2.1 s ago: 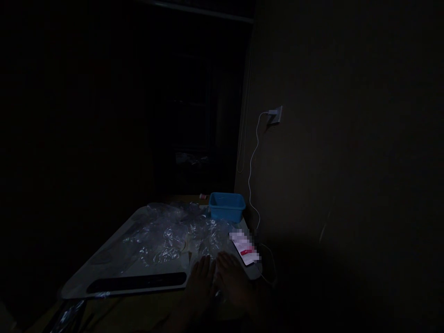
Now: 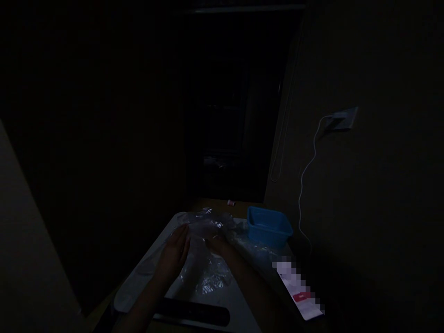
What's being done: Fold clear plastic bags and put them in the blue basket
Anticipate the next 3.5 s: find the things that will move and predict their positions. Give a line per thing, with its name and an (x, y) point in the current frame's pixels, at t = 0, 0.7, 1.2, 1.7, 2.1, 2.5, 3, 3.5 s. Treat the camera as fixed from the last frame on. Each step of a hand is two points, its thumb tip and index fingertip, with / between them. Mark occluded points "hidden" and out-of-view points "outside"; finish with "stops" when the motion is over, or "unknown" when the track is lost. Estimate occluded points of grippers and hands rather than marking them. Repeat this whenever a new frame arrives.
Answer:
clear plastic bag: (201, 240) (222, 255) (215, 251) (235, 252) (245, 263) (254, 275) (244, 283) (245, 284)
left hand: (189, 240)/(190, 227) (209, 252)/(212, 243) (203, 250)/(206, 240) (214, 253)/(216, 243) (232, 276)/(234, 266) (250, 301)/(250, 279) (158, 261)/(160, 252) unknown

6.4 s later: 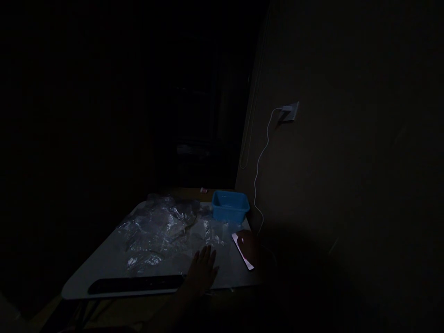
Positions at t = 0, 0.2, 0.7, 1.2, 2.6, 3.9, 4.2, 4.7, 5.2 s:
clear plastic bag: (220, 250) (220, 255) (220, 258) (216, 253) (213, 254) (215, 259) (214, 257) (209, 259) (209, 259)
left hand: (217, 268)/(216, 252) (217, 275)/(219, 257) (215, 282)/(217, 262) (211, 285)/(215, 265) (217, 286)/(221, 264) (208, 296)/(215, 279) (200, 284)/(211, 278) (179, 269)/(179, 260) (189, 262)/(191, 251)
right hand: (238, 237)/(234, 235) (228, 267)/(221, 257) (221, 271)/(220, 257) (214, 266)/(211, 251) (201, 245)/(195, 240) (224, 263)/(219, 253) stops

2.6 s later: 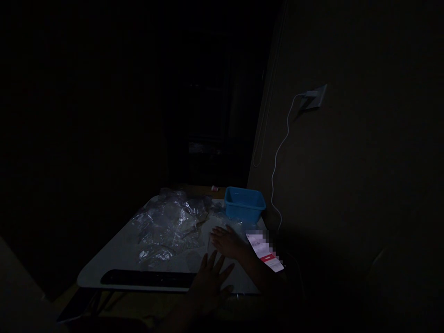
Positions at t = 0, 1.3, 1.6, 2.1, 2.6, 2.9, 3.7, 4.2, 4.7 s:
clear plastic bag: (226, 253) (228, 259) (227, 257) (222, 258) (221, 258) stops
left hand: (231, 289)/(235, 265) (220, 299)/(229, 281) (212, 285)/(224, 280) (190, 267)/(190, 257) (200, 259)/(202, 248) unknown
right hand: (212, 242)/(207, 237) (238, 264)/(232, 252) stops

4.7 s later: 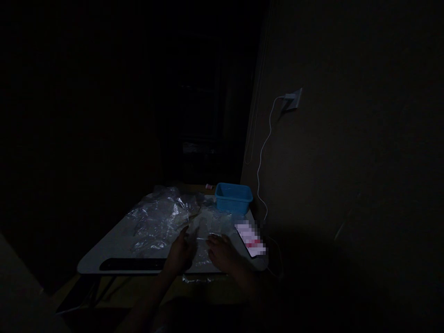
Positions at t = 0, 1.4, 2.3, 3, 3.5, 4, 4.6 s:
left hand: (192, 243)/(188, 227) (195, 259)/(202, 253) (198, 276)/(202, 264) (196, 286)/(201, 270) (201, 246)/(206, 241) (201, 247)/(206, 239) (200, 252)/(206, 239)
right hand: (209, 251)/(204, 244) (210, 237)/(207, 227) (214, 237)/(212, 230) (205, 248)/(204, 235) (215, 245)/(211, 233) (236, 236)/(237, 233) (233, 238)/(231, 239)

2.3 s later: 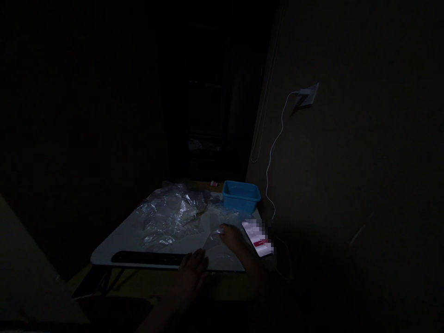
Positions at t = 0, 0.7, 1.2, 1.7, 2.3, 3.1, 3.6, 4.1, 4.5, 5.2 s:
left hand: (206, 273)/(209, 261) (204, 282)/(209, 266) (208, 243)/(213, 238) (208, 244)/(213, 236) (207, 249)/(213, 236) (213, 252)/(219, 236) (223, 248)/(228, 235) (223, 252)/(224, 244) (212, 242)/(219, 232) (215, 242)/(218, 244)
right hand: (221, 235)/(219, 227) (212, 245)/(211, 233) (222, 243)/(218, 230) (244, 235)/(244, 232) (240, 237)/(238, 238) (241, 244)/(233, 228) (238, 251)/(228, 240) (243, 247)/(236, 231) (236, 248)/(228, 236) (228, 239)/(227, 242)

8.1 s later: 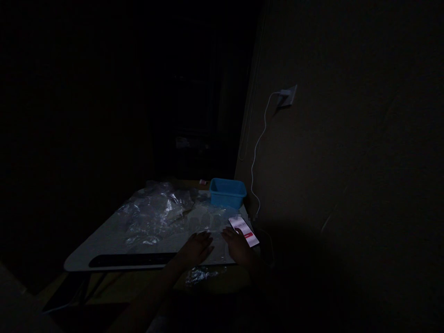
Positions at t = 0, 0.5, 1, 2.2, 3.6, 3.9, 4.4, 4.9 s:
left hand: (213, 249)/(215, 240) (206, 239)/(211, 233) (195, 247)/(200, 237) (185, 256)/(190, 253) (196, 239)/(192, 244) (195, 237)/(192, 245) (194, 236)/(192, 242) (190, 236)/(191, 231)
right hand: (230, 245)/(220, 236) (228, 247)/(219, 237) (225, 248)/(216, 241) (222, 248)/(219, 249) (227, 235)/(222, 234) (226, 235)/(225, 228) (226, 243)/(228, 228) (228, 244)/(228, 231)

